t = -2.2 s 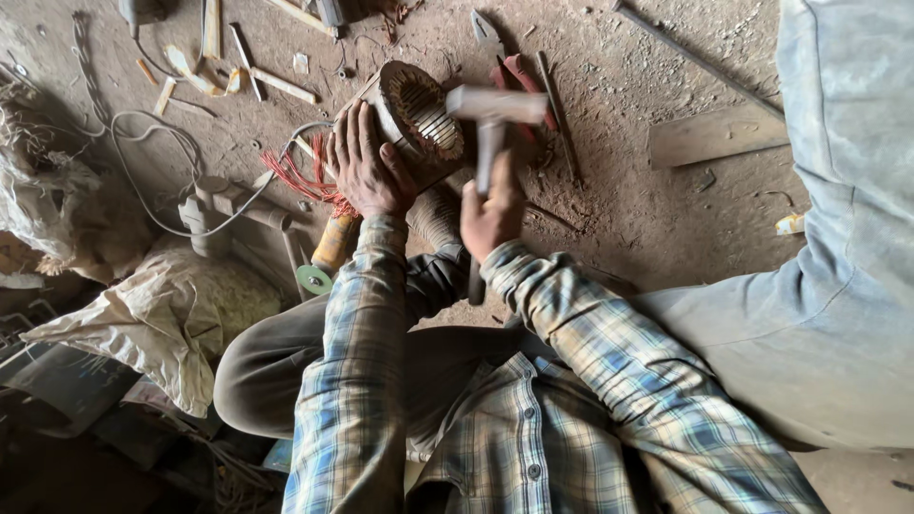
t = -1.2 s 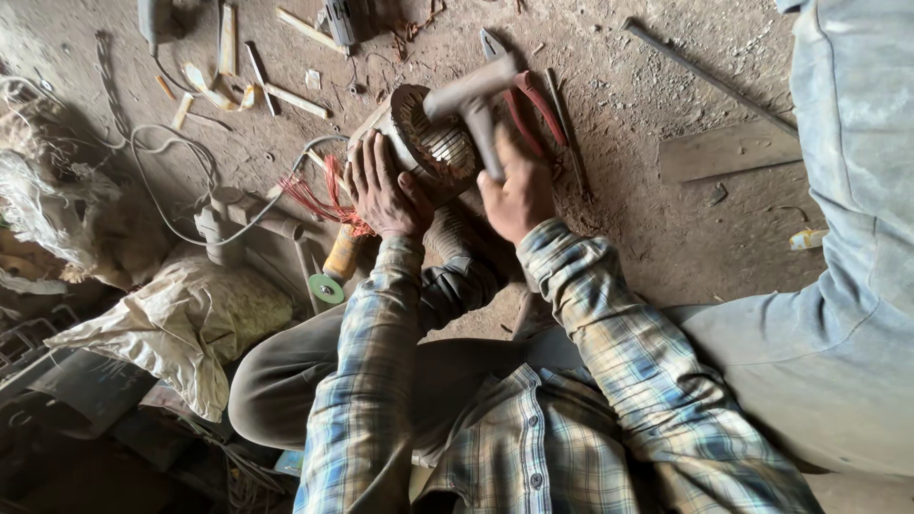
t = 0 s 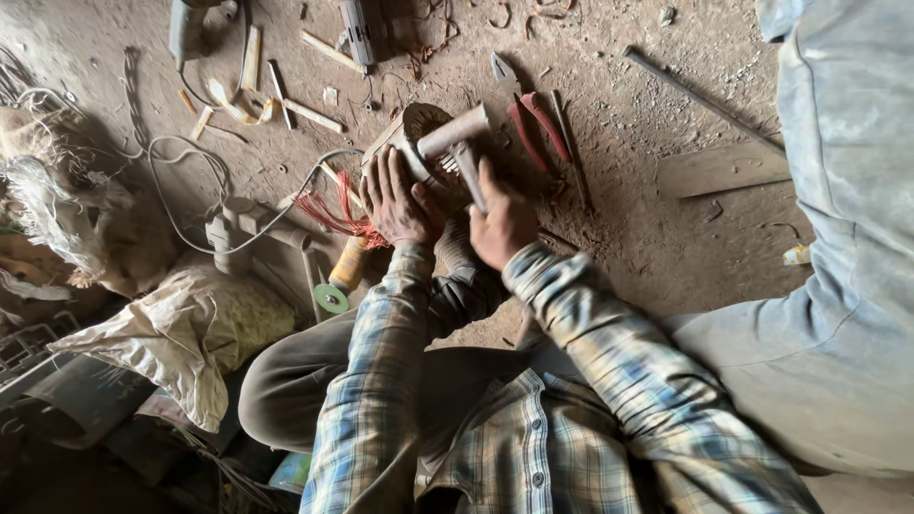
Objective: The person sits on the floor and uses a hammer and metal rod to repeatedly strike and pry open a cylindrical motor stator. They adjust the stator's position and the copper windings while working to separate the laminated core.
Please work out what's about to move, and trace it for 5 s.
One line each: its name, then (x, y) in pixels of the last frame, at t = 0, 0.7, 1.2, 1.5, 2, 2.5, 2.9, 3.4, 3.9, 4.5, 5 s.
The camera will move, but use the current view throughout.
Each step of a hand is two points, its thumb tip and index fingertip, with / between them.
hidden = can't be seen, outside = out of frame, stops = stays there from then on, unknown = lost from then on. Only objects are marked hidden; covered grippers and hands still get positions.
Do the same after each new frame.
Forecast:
metal hammer: (464, 157) (526, 126) (573, 100) (602, 143) (602, 143) (602, 143) (602, 143) (602, 143) (514, 131) (559, 147) (670, 98)
cylindrical motor stator with copper windings: (416, 157) (424, 157) (416, 136) (407, 140) (396, 149) (378, 208) stops
thin metal rod: (571, 148) (571, 148) (571, 148) (571, 148) (571, 148) (580, 173) (546, 219) (540, 343) (310, 125) (357, 84) (383, 60)
left hand: (416, 180)/(389, 146) (418, 180)/(392, 146) (416, 156)/(389, 123) (427, 155)/(399, 120) (427, 164)/(396, 126) (484, 188)/(496, 149) (536, 294)/(537, 243) (228, 452)/(231, 462) (346, 132)/(348, 135) (364, 56)/(371, 64) (397, 82)/(396, 80)
right hand: (471, 205)/(486, 159) (505, 168)/(541, 127) (568, 153)/(586, 104) (608, 114)/(615, 119) (613, 149)/(618, 147) (596, 206)/(612, 200) (563, 215)/(558, 203) (566, 255)/(558, 227) (516, 148)/(528, 127) (547, 182)/(560, 164) (573, 148)/(587, 135)

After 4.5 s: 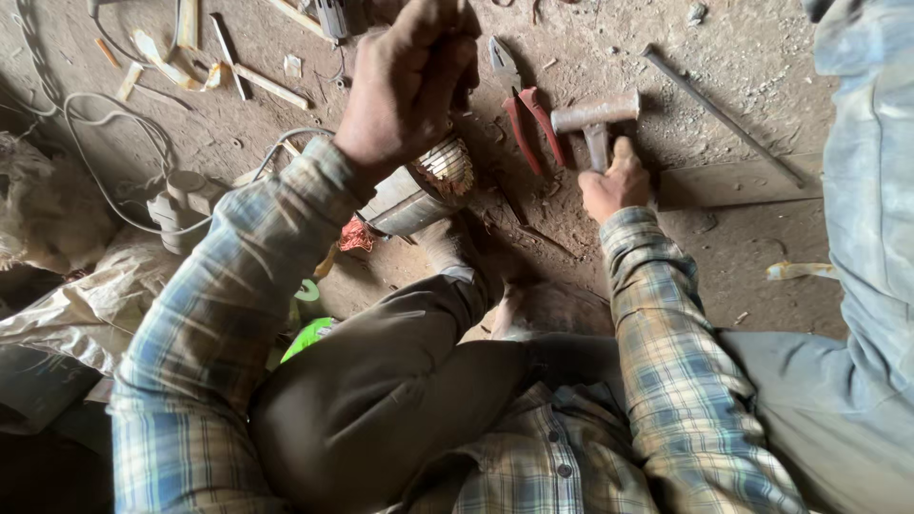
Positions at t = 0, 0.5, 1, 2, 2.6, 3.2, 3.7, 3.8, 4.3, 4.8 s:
metal hammer: (598, 137) (793, 100) (683, 54) (663, 41) outside (815, 66) (847, 29) outside (683, 3) (642, 39)
thin metal rod: (487, 61) (493, 37) (526, 36) (542, 54) (531, 52) (539, 55) (532, 61) (531, 56) (526, 71) (530, 77)
left hand: (465, 32)/(473, 42) (484, 63)/(483, 61) (513, 65)/(519, 59) (523, 78)/(532, 66) (516, 71)/(515, 72) (517, 72)/(510, 76) (503, 72)/(503, 75) (508, 77)/(506, 79) (504, 84)/(511, 87) (501, 97)/(509, 98)
right hand: (593, 176)/(607, 156) (721, 157)/(733, 142) (654, 62)/(674, 55) (647, 55)/(652, 65) (720, 23)/(703, 30) outside outside outside outside/(647, 13) (649, 37)/(644, 32)

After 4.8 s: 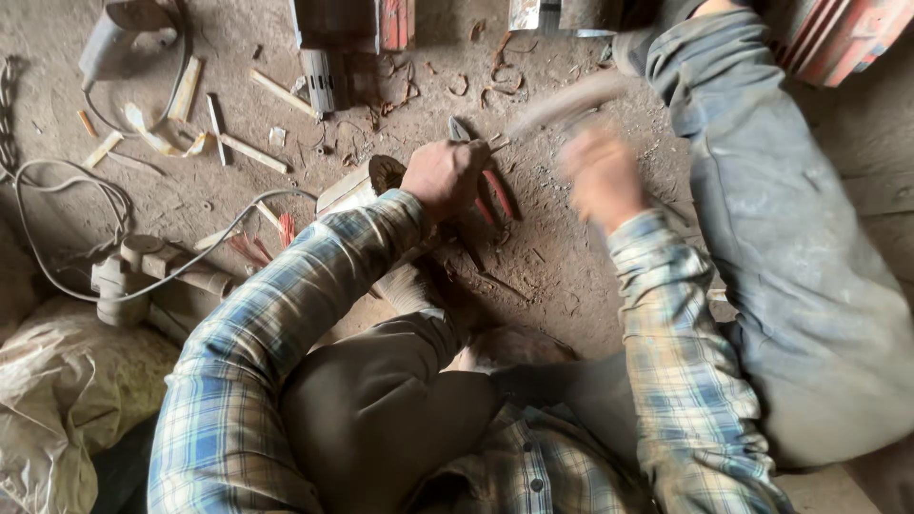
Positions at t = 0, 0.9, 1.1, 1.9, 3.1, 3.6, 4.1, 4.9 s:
metal hammer: (578, 121) (697, 115) (634, 132) (647, 170) (555, 189) (590, 196) (558, 195) (606, 168)
cylindrical motor stator with copper windings: (366, 190) (374, 195) (389, 196) (363, 211) (367, 206) stops
thin metal rod: (494, 146) (473, 162) (473, 162) (473, 162) (473, 162) (489, 174) (489, 173) (492, 163)
left hand: (472, 158)/(479, 160) (435, 178)/(414, 107) (431, 228)/(369, 154) (413, 242)/(366, 156) (409, 238)/(367, 156) (439, 188)/(446, 171) (441, 189)/(444, 179) (448, 189)/(454, 164)
right hand: (582, 119)/(578, 116) (690, 97)/(689, 91) (629, 122)/(626, 107) (646, 144)/(638, 151) (560, 194)/(550, 185) (582, 182)/(577, 165) (567, 179)/(558, 180) (602, 155)/(597, 161)

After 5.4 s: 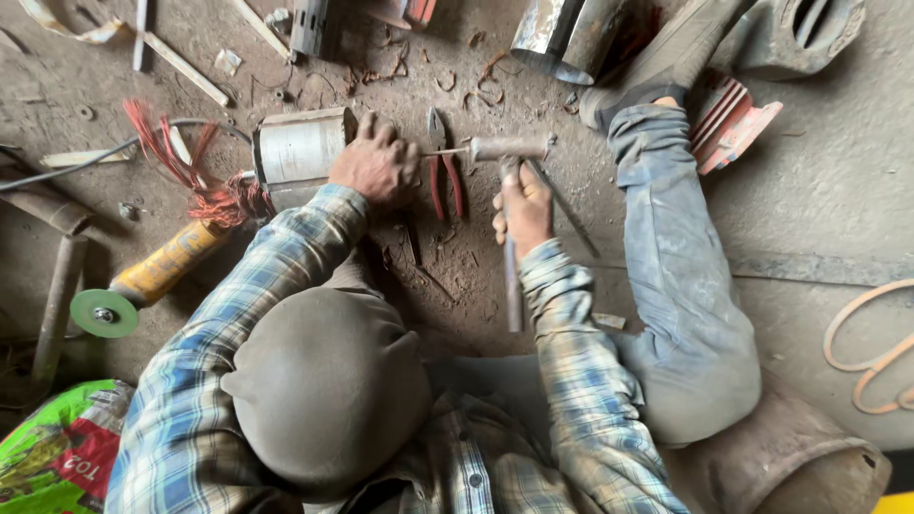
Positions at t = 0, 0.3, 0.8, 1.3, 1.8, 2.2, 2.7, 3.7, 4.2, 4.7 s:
metal hammer: (510, 183) (594, 187) (590, 183) (549, 181) (556, 173) (570, 171) (550, 175) (475, 186) (472, 188) (472, 176)
cylindrical motor stator with copper windings: (306, 157) (306, 157) (306, 157) (306, 157) (319, 170) (316, 165) (319, 161) stops
thin metal rod: (440, 151) (439, 148) (435, 145) (431, 146) (406, 140) stops
left hand: (401, 163)/(416, 136) (401, 161)/(414, 137) (403, 164)/(408, 140) (396, 160)/(404, 137) (349, 151)/(345, 100) (339, 162)/(310, 117) (340, 158)/(315, 114) (344, 155)/(318, 110) stops
right hand: (533, 170)/(521, 171) (604, 159)/(594, 162) (599, 149)/(583, 153) (557, 155)/(552, 158) (546, 149)/(540, 151) (582, 137)/(571, 141) (558, 145)/(542, 155) (494, 165)/(483, 166) (485, 167)/(479, 164) (471, 164)/(467, 163)

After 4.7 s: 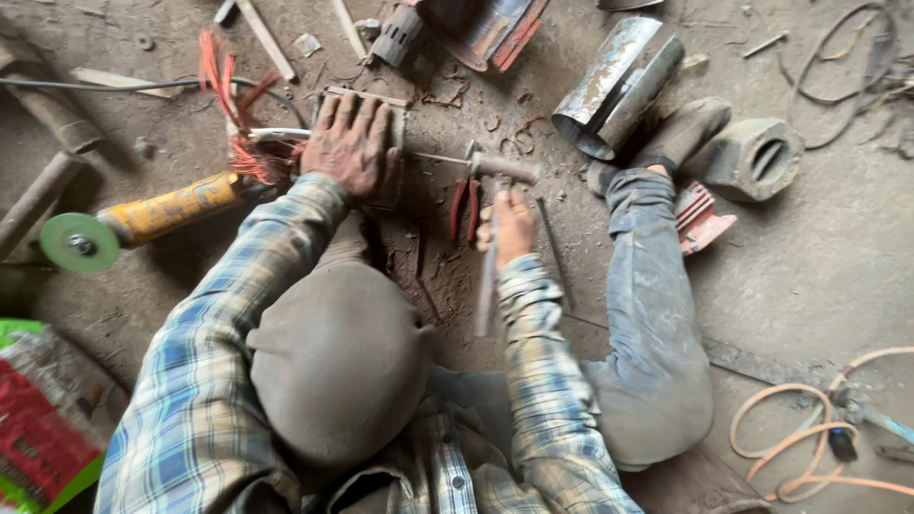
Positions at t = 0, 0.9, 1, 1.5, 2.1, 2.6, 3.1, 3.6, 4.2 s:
metal hammer: (498, 207) (487, 213) (498, 205) (505, 197) (533, 208) (509, 201) (500, 204) (516, 198) (540, 197)
cylindrical motor stator with copper windings: (357, 147) (358, 143) (364, 139) (370, 137) (364, 132) (368, 136) (368, 134) (375, 134) (372, 146)
right hand: (503, 196)/(496, 194) (495, 202)/(489, 200) (500, 196)/(491, 190) (507, 187)/(502, 178) (552, 189)/(543, 187) (522, 188)/(520, 186) (508, 179)/(503, 172) (505, 192)/(525, 171) (481, 168)/(467, 170)

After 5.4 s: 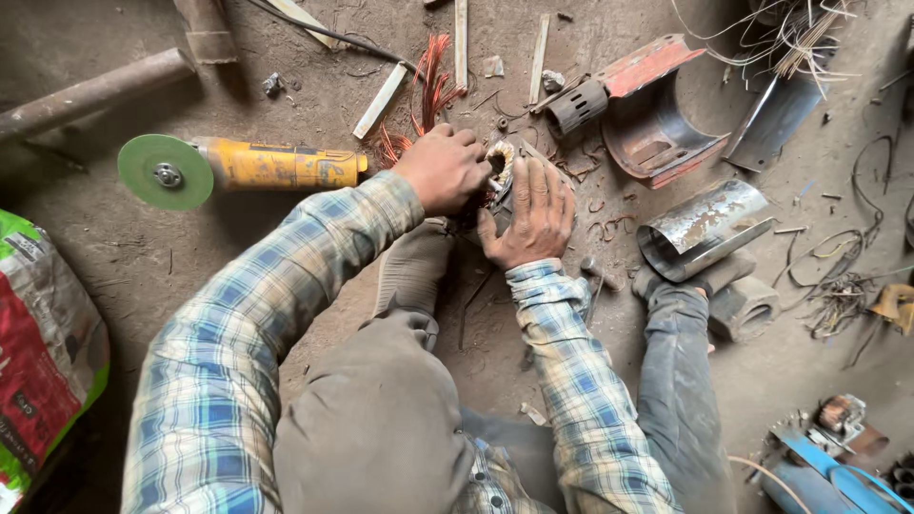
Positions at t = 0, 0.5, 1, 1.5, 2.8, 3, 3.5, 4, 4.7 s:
cylindrical motor stator with copper windings: (520, 191) (520, 199) (524, 218) (532, 210) (542, 208) (544, 206) (548, 208) (546, 200) (542, 199)
left hand: (473, 182)/(471, 172) (469, 180)/(469, 176) (470, 168)/(470, 158) (471, 192)/(476, 180) (480, 159)/(470, 146) (467, 195)/(457, 186) (503, 196)/(468, 177) (482, 205)/(448, 194) (488, 175)/(453, 169)
right hand: (484, 205)/(524, 156) (488, 212)/(514, 167) (492, 213)/(520, 169) (494, 225)/(514, 179) (504, 224)/(522, 185) (503, 226)/(522, 183) (501, 220)/(517, 178) stops

